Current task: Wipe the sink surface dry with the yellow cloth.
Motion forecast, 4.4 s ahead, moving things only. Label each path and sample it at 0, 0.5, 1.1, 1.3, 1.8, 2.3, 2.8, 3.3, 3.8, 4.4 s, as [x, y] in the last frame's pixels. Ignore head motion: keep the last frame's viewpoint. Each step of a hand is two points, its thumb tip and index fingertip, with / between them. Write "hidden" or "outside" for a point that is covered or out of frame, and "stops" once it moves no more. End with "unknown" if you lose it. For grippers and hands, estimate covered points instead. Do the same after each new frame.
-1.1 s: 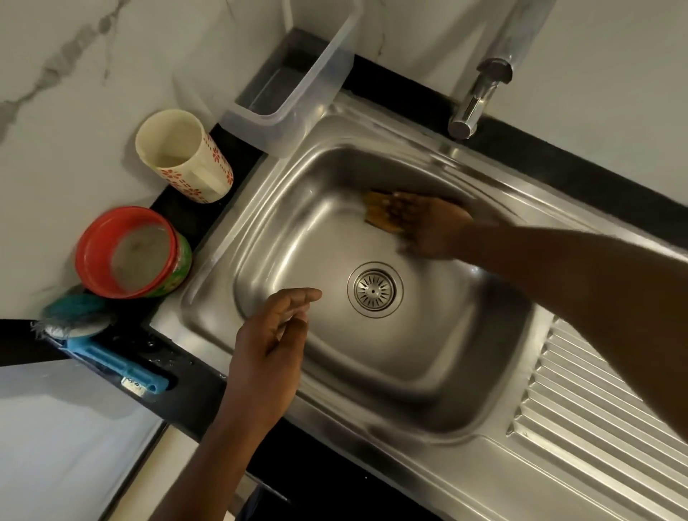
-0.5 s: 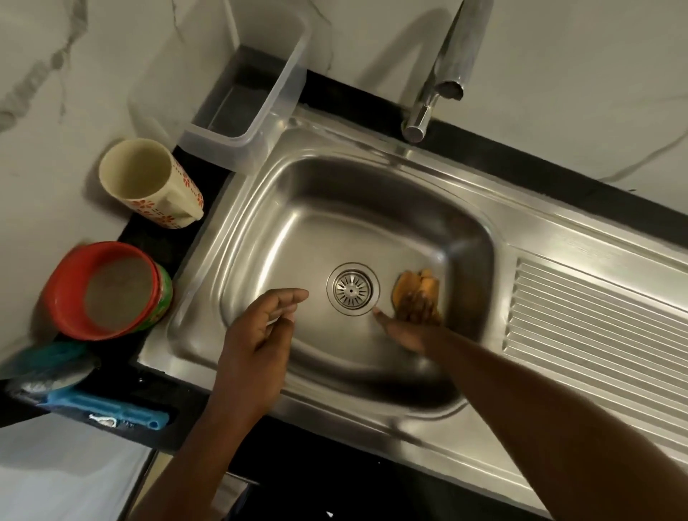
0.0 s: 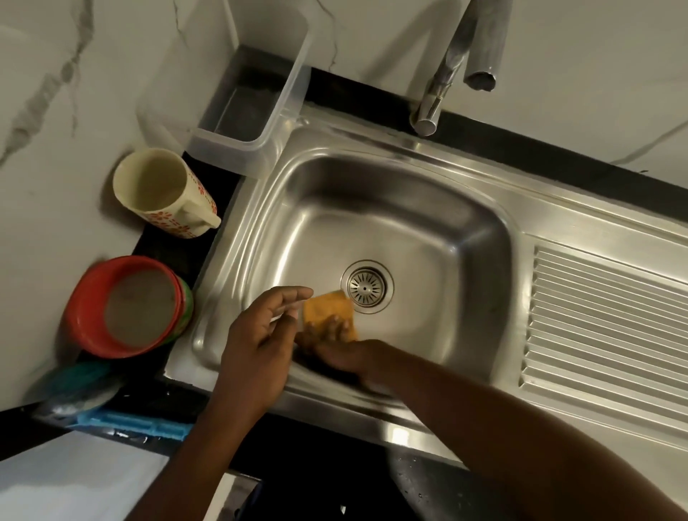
yellow cloth: [328, 314] [315, 295] [339, 224] [401, 231] [423, 293] [441, 175] [339, 214] [361, 259] [320, 220] [259, 63]
left hand: [293, 312]/[313, 292] [294, 315]/[310, 293] [289, 313]/[308, 293] [289, 314]/[307, 294] [290, 303]/[308, 286] [278, 315]/[299, 293] [259, 310]/[276, 282] [347, 321]/[341, 352] [280, 304]/[275, 345] [120, 157]/[138, 180]
right hand: [299, 339]/[318, 345] [285, 321]/[294, 297] [331, 252]/[335, 221] [382, 252]/[395, 225] [418, 272]/[420, 268] [405, 201]/[428, 161] [356, 187]/[346, 171] [411, 267]/[377, 241] [353, 217]/[329, 174] [242, 11]/[253, 1]

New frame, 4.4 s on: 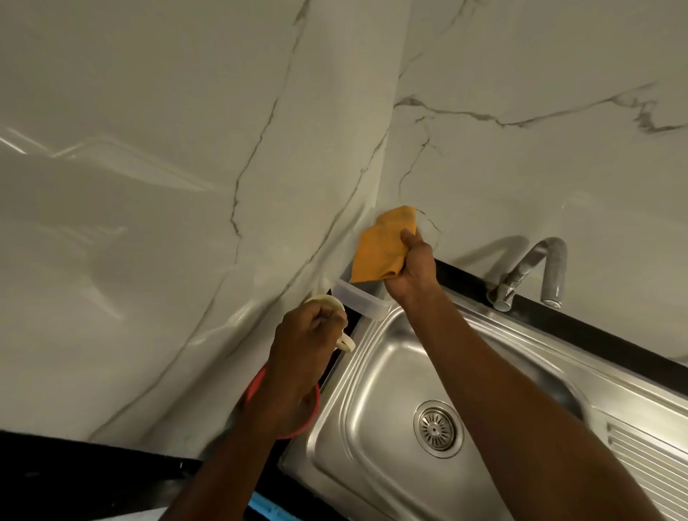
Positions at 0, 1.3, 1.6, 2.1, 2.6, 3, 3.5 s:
yellow cloth: [384, 246] [379, 271] [384, 272] stops
blue dish brush: [267, 508] [267, 508] [267, 508] [267, 508] [238, 500] [241, 470] [276, 427]
left hand: [344, 312]/[347, 324] [335, 311]/[341, 315] [332, 357]/[337, 363] outside outside outside [211, 486]/[219, 476]
right hand: [400, 236]/[402, 228] [391, 249]/[384, 240] [385, 346]/[369, 328] outside outside/[275, 506] [264, 520]/[256, 509] [278, 462]/[271, 463]

